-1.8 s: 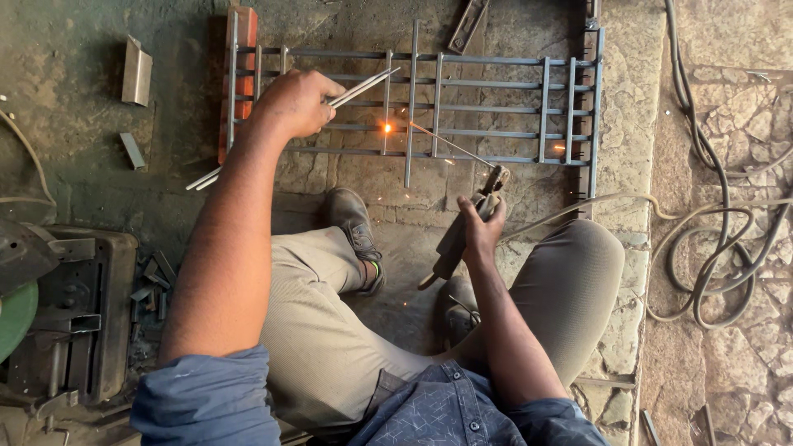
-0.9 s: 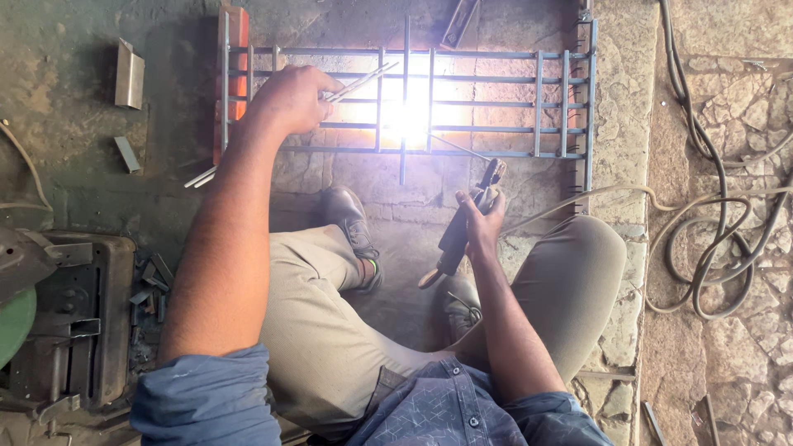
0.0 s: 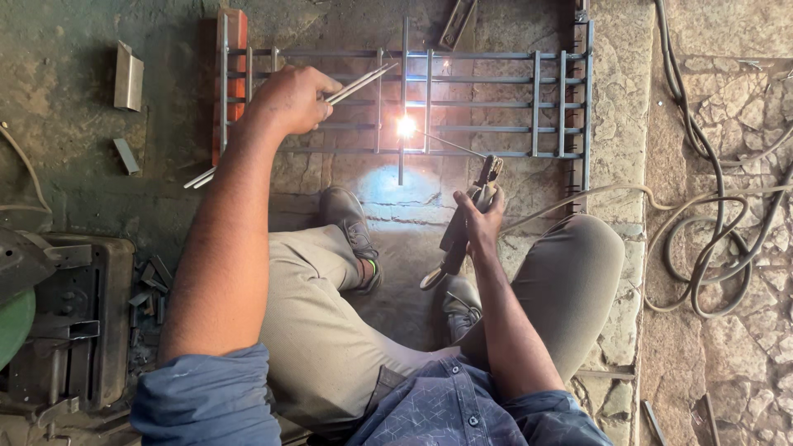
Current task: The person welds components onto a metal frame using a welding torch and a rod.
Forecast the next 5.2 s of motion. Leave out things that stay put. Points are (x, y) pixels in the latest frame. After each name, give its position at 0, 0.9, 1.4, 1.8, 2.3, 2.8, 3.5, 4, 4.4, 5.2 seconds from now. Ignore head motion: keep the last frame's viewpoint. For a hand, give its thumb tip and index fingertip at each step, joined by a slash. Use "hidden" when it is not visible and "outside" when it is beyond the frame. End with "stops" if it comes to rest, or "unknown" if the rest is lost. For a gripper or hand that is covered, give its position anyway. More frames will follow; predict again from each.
black welding electrode holder: (468, 214) (469, 216) (477, 223) (477, 223) (477, 222) (477, 221) (478, 222) (481, 217) (472, 228) (448, 227)
right hand: (458, 194)/(483, 182) (462, 194)/(483, 185) (474, 197)/(491, 195) (476, 197)/(491, 196) (476, 196)/(491, 194) (475, 196)/(491, 193) (475, 196)/(491, 195) (474, 193)/(492, 191) (468, 205)/(483, 203) (436, 208)/(462, 197)

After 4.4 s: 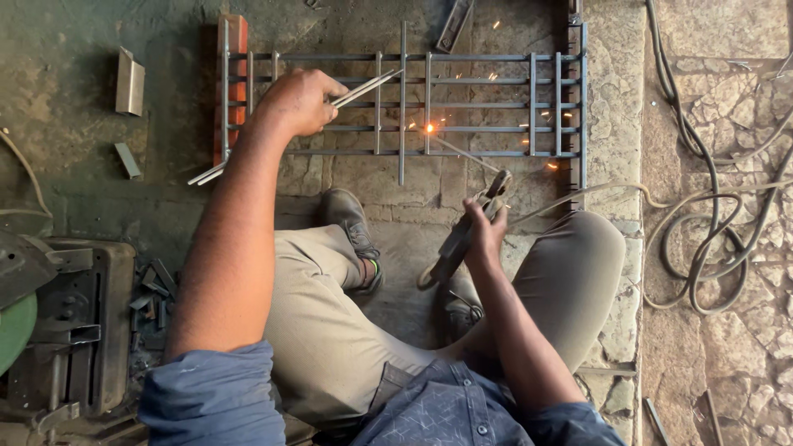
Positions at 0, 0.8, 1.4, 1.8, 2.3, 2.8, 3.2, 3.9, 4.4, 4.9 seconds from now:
black welding electrode holder: (472, 225) (449, 225) (448, 224) (447, 225) (446, 226) (443, 222) (463, 227) stops
left hand: (334, 112)/(344, 92) (316, 111)/(333, 93) (320, 109)/(334, 91) (324, 113)/(335, 93) (317, 112)/(338, 95) (328, 112)/(340, 92) (330, 108)/(345, 89) (339, 109)/(350, 88) stops
right hand: (468, 202)/(483, 201) (436, 207)/(462, 195) (438, 206)/(468, 195) (436, 206)/(454, 196) (429, 209)/(464, 188) (418, 214)/(456, 187) (455, 207)/(480, 199) (450, 208)/(476, 196) (451, 208)/(482, 193) (449, 209)/(472, 195)

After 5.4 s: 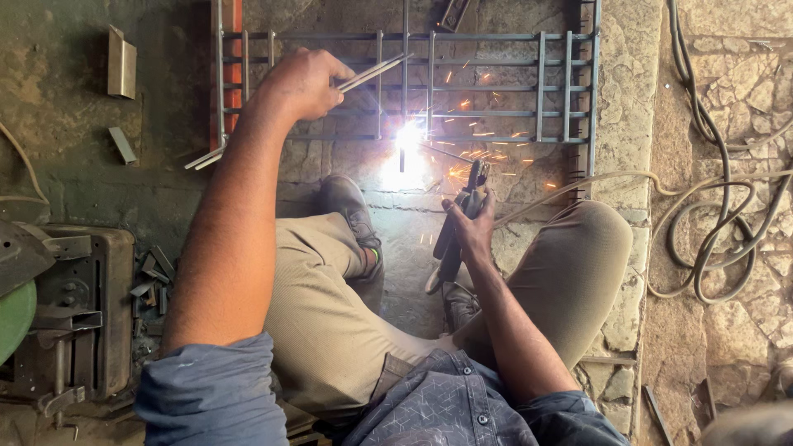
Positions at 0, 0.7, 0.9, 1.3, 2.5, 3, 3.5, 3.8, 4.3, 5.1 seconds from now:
black welding electrode holder: (461, 218) (464, 220) (476, 224) (475, 225) (475, 224) (475, 223) (476, 218) (479, 186) (441, 169) (432, 155)
bunch of spare welding rods: (341, 88) (342, 90) (345, 90) (350, 91) (351, 88) (351, 87) (350, 89) (349, 94) (348, 67) (341, 65)
left hand: (339, 96)/(353, 77) (342, 98)/(360, 80) (342, 99)/(354, 80) (351, 103)/(362, 85) (347, 96)/(364, 76) (350, 98)/(361, 79) (348, 99)/(361, 80) (345, 102)/(363, 88) (339, 64)/(354, 64) (331, 74)/(341, 73)
right hand: (447, 203)/(489, 187) (451, 201)/(485, 186) (470, 198)/(491, 196) (468, 198)/(489, 194) (468, 200)/(491, 194) (465, 202)/(497, 193) (461, 198)/(497, 184) (473, 158)/(496, 154) (434, 144)/(450, 144) (423, 132)/(442, 132)

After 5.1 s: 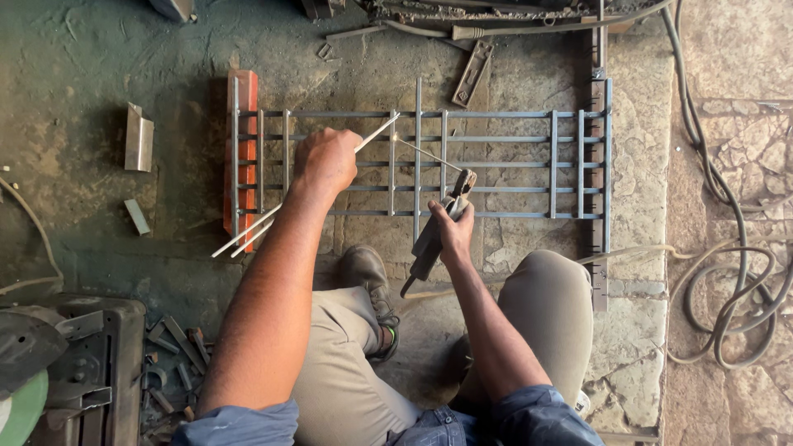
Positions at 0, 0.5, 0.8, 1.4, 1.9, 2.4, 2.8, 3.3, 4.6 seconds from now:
right hand: (434, 204)/(451, 201) (434, 202)/(452, 200) (429, 204)/(450, 199) (431, 203)/(450, 200) (434, 202)/(451, 198) (441, 199)/(456, 195) (450, 198)/(466, 197) stops

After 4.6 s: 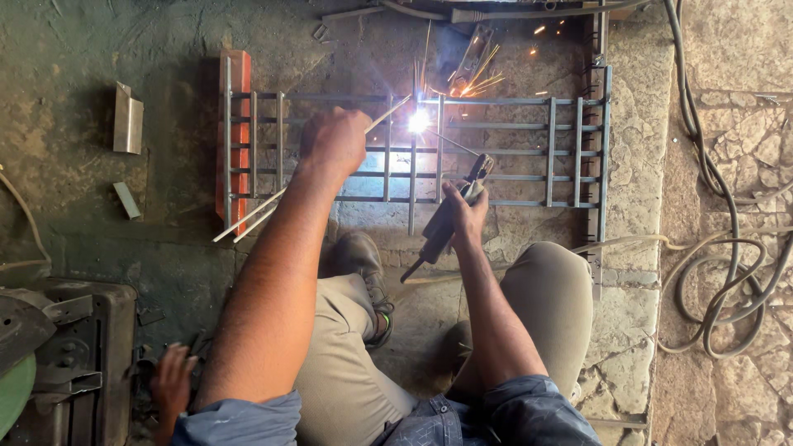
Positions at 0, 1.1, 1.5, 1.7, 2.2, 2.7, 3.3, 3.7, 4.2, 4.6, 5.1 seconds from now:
black welding electrode holder: (455, 209) (465, 201) (468, 205) (467, 205) (467, 206) (467, 206) (468, 205) (471, 202) (481, 198) (507, 217) (402, 248)
bunch of spare welding rods: (365, 131) (363, 132) (360, 131) (360, 131) (359, 133) (360, 133) (360, 129) (360, 130) (348, 141) (303, 169) (290, 188)
left hand: (354, 143)/(363, 135) (349, 142)/(361, 141) (348, 143)/(358, 138) (351, 136)/(365, 133) (347, 144)/(357, 136) (347, 141)/(362, 137) (346, 142)/(360, 137) (347, 140)/(360, 136) (337, 147)/(349, 144) (297, 176)/(312, 164) (285, 193)/(296, 173)
right hand: (448, 185)/(465, 182) (460, 178)/(478, 177) (471, 177)/(484, 178) (468, 179)/(482, 179) (468, 178)/(477, 179) (470, 179)/(482, 180) (471, 177)/(481, 178) (472, 175)/(481, 176) (480, 168)/(493, 167) (507, 201)/(525, 192) (399, 260)/(410, 221)

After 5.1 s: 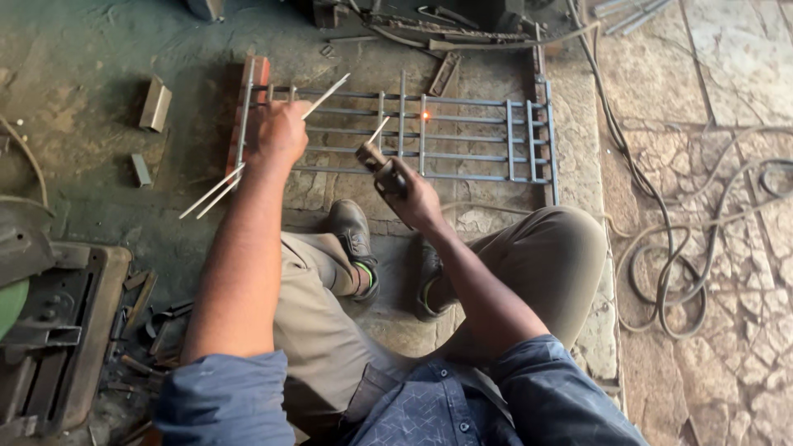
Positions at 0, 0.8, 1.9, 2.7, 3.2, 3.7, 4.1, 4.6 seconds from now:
black welding electrode holder: (390, 181) (366, 149) (377, 143) (380, 148) (381, 148) (381, 146) (384, 143) (392, 136)
bunch of spare welding rods: (302, 116) (349, 80) (343, 92) (350, 79) stops
left hand: (298, 120)/(308, 104) (336, 86)/(345, 76) (339, 86)/(345, 90) (346, 78)/(357, 73) (346, 80)/(357, 77) (349, 79)/(359, 75) (345, 85)/(355, 88) (346, 83)/(359, 77)
right hand: (388, 193)/(397, 156) (369, 164)/(367, 126) (369, 144)/(370, 120) (374, 150)/(376, 124) (372, 149)/(377, 124) (373, 146)/(377, 123) (377, 146)/(376, 121) (388, 139)/(394, 115)

